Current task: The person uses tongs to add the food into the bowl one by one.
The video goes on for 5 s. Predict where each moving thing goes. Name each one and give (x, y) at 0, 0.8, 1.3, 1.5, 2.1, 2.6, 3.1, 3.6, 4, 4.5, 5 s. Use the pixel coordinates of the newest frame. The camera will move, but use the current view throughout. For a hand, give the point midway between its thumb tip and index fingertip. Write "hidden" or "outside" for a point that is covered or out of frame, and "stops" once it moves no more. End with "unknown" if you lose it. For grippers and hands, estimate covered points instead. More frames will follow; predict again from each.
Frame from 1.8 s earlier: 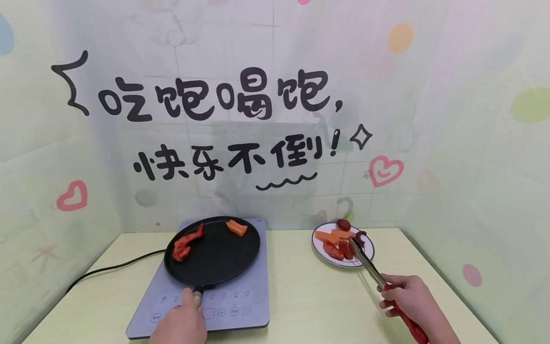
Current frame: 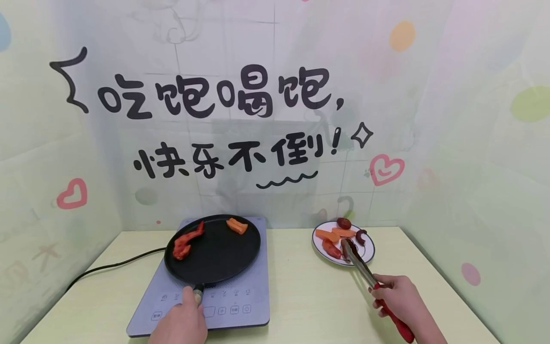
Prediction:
metal tongs with red handle: (375, 286) (348, 281) (301, 271) (287, 268) (266, 271) (268, 275) (278, 285) (321, 287) (350, 284) (370, 283) (369, 279)
reddish-brown chicken wing: (348, 249) (320, 242) (270, 234) (258, 232) (246, 239) stops
right hand: (364, 281) (338, 284) (293, 275) (276, 271) (256, 272) (257, 275) (267, 286) (311, 291) (338, 281) (360, 276) (361, 276)

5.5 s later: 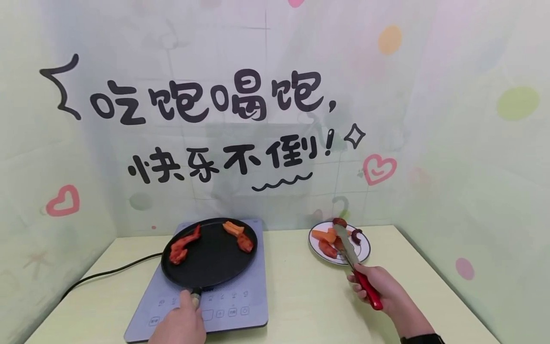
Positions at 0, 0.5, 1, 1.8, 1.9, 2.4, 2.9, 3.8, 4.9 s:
metal tongs with red handle: (357, 269) (354, 270) (359, 271) (359, 270) (359, 270) (360, 268) (360, 267) (343, 264) (301, 273)
orange fried dough stick: (338, 233) (338, 233) (343, 233) (343, 230) (343, 229) (344, 225) (343, 221) (318, 207) (248, 226)
right hand: (343, 268) (341, 268) (343, 269) (344, 271) (344, 270) (345, 268) (346, 266) (328, 269) (297, 284)

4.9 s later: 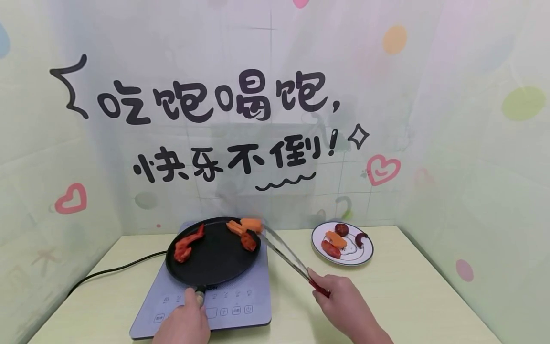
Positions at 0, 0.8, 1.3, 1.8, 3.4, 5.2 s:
metal tongs with red handle: (304, 272) (299, 282) (297, 277) (282, 278) (382, 255) (368, 262)
orange fried dough stick: (252, 225) (240, 254) (240, 258) (224, 255) stops
right hand: (301, 284) (300, 293) (301, 284) (282, 286) (376, 260) (365, 268)

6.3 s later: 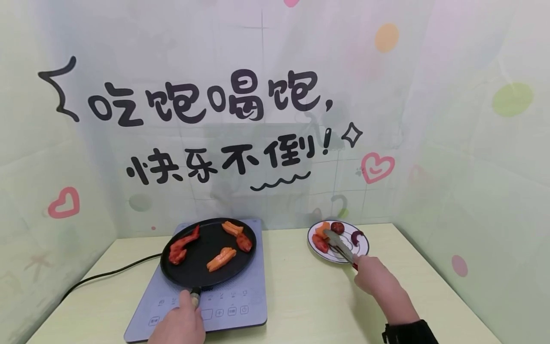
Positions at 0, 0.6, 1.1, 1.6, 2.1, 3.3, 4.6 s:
metal tongs with red handle: (351, 258) (354, 254) (357, 252) (348, 248) (328, 253) (283, 285) (273, 284)
orange fried dough stick: (323, 230) (324, 229) (322, 222) (309, 214) (272, 214) (230, 250) (228, 254)
right hand: (348, 266) (355, 269) (355, 262) (345, 262) (327, 266) (281, 297) (265, 285)

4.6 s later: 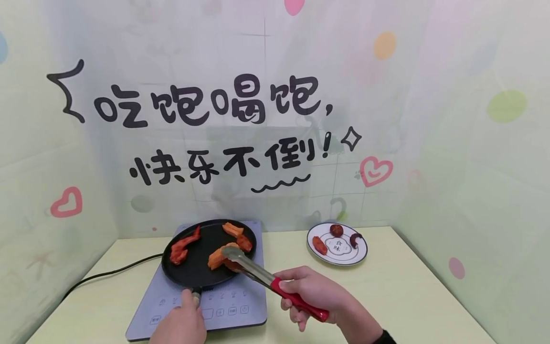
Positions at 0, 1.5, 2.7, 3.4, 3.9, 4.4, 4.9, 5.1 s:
metal tongs with red handle: (273, 283) (276, 282) (344, 252) (357, 253) (355, 258) stops
orange fried dough stick: (229, 254) (222, 262) stops
reddish-brown chicken wing: (319, 245) (319, 245) (319, 245) (319, 245) (319, 245) (332, 245) stops
right hand: (266, 284) (270, 286) (339, 253) (349, 255) (348, 262) stops

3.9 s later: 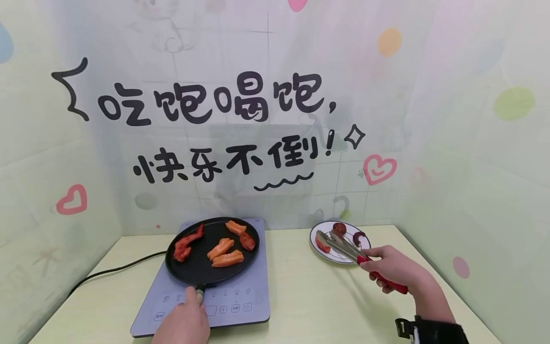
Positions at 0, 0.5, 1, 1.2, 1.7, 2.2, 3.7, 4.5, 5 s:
metal tongs with red handle: (358, 257) (356, 261) (356, 261) (357, 261) (358, 258) (353, 249) (286, 269) (252, 244) (241, 244)
reddish-brown chicken wing: (322, 245) (335, 244) (336, 243) (336, 243) (337, 239) (328, 224) (259, 239) (231, 222) (222, 226)
right hand: (351, 260) (348, 264) (348, 264) (349, 264) (350, 260) (344, 250) (276, 270) (245, 245) (234, 245)

